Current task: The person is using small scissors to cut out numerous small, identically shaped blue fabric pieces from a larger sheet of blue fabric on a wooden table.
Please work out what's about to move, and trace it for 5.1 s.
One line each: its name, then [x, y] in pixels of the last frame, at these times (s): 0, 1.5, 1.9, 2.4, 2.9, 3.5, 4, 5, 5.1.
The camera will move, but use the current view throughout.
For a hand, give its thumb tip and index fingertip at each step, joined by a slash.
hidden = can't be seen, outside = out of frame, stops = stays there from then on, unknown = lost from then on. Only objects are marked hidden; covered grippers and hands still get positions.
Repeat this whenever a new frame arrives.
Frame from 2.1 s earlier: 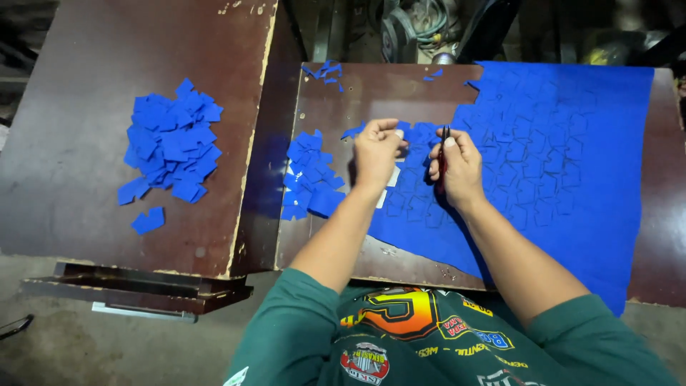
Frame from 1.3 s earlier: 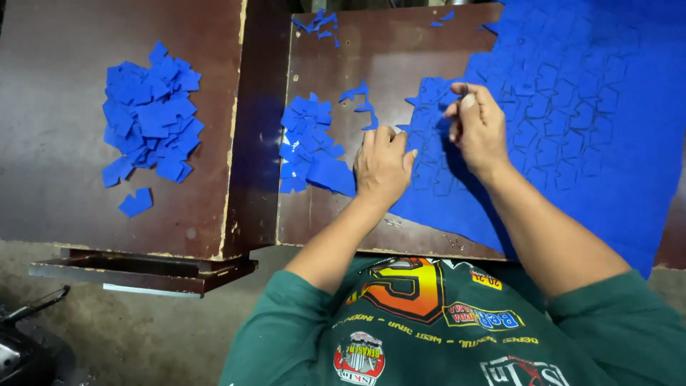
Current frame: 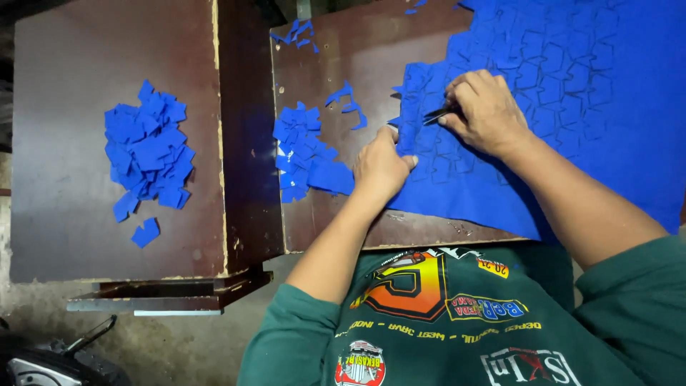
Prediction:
small red-handled scissors: [444, 113] [490, 110] [511, 101] [558, 108] [563, 108] [570, 98] [575, 106] [559, 86] [558, 84]
large blue fabric sheet: [547, 107] [566, 101] [569, 79] [553, 66] [535, 60] [543, 58] [530, 60] [546, 89] [538, 89]
left hand: [415, 159]/[396, 140] [473, 117]/[448, 79] [480, 114]/[449, 80] [453, 111]/[432, 71] [402, 77]/[374, 45] [408, 93]/[355, 67] [464, 108]/[445, 69] [470, 142]/[468, 108] [469, 135]/[437, 107]
right hand: [443, 120]/[454, 100] [485, 108]/[476, 78] [510, 99]/[517, 65] [552, 108]/[548, 68] [558, 110]/[554, 69] [562, 101]/[567, 59] [570, 106]/[564, 67] [561, 95]/[572, 51] [562, 86]/[574, 48]

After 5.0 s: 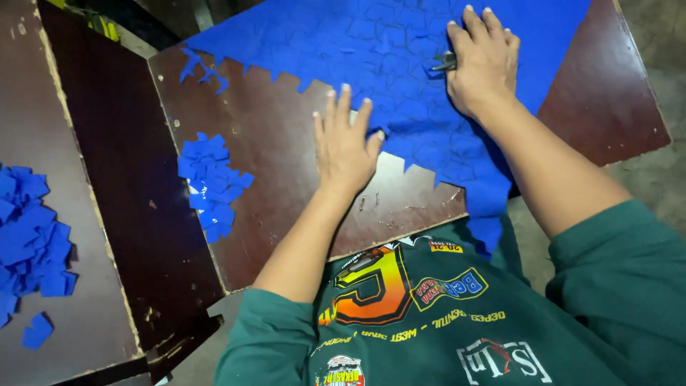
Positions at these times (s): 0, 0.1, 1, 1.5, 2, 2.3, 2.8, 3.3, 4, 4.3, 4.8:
small red-handled scissors: [449, 62] [447, 60] [444, 65] [441, 69] [442, 67] [431, 59] [422, 64] [416, 72] [368, 133] [417, 76] [360, 130]
large blue fabric sheet: [434, 70] [427, 71] [431, 69] [407, 68] [408, 71] [414, 66] [412, 66] [414, 62] [407, 72] stops
left hand: [380, 135]/[369, 102] [377, 128]/[339, 107] [358, 137]/[352, 112] [353, 137]/[351, 115] [361, 128]/[337, 117] [398, 143]/[385, 157] [400, 149]/[385, 155] [347, 134]/[346, 127] [349, 122]/[355, 128] stops
right hand: [453, 70]/[452, 26] [451, 62]/[452, 24] [451, 63]/[450, 30] [447, 77]/[443, 34] [448, 75]/[446, 31] [440, 56]/[443, 26] [432, 67]/[421, 27] [429, 76]/[412, 42] [362, 139]/[370, 119] [428, 80]/[430, 75] [358, 134]/[363, 129]

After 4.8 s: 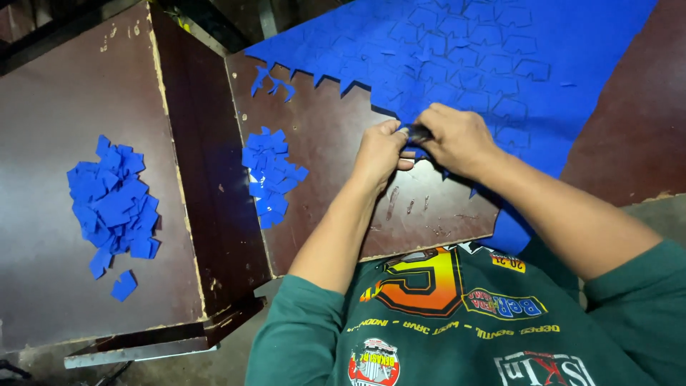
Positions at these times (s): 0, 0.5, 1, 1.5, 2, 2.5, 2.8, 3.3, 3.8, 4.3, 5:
small red-handled scissors: [418, 134] [531, 36] [489, 72] [469, 138] [464, 163] [455, 157] [457, 156] [449, 158] [447, 156] stops
large blue fabric sheet: [472, 78] [461, 72] [458, 72] [474, 53] [473, 47] [475, 44] [477, 45] stops
left hand: [406, 131]/[411, 127] [407, 133]/[414, 131] [425, 131]/[416, 133] [440, 110]/[439, 113] [435, 99]/[437, 106] [441, 100]/[440, 105] [442, 106]/[437, 112] stops
right hand: [416, 138]/[422, 134] [534, 34]/[532, 13] [492, 66]/[488, 45] [474, 128]/[465, 128] [460, 141]/[439, 149] [453, 134]/[437, 137] [458, 132]/[442, 135] [450, 135]/[436, 146] [450, 135]/[436, 141] stops

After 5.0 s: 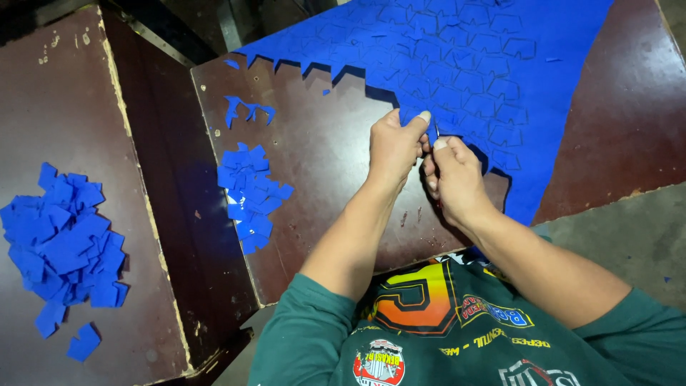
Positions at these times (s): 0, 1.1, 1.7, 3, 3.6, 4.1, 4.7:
small red-handled scissors: [437, 164] [434, 159] [434, 155] [482, 92] [470, 185] [455, 183] [448, 170]
large blue fabric sheet: [463, 62] [461, 63] [462, 64] [462, 62] [472, 75] stops
left hand: [424, 119]/[424, 127] [423, 115]/[421, 127] [423, 115]/[421, 129] [428, 121]/[413, 127] [432, 133]/[435, 137] [428, 127]/[432, 131] [433, 123]/[429, 136]
right hand: [437, 142]/[425, 149] [433, 138]/[420, 146] [433, 130]/[423, 153] [477, 101]/[489, 84] [463, 155]/[448, 160] [455, 157]/[439, 165] [452, 145]/[447, 156]

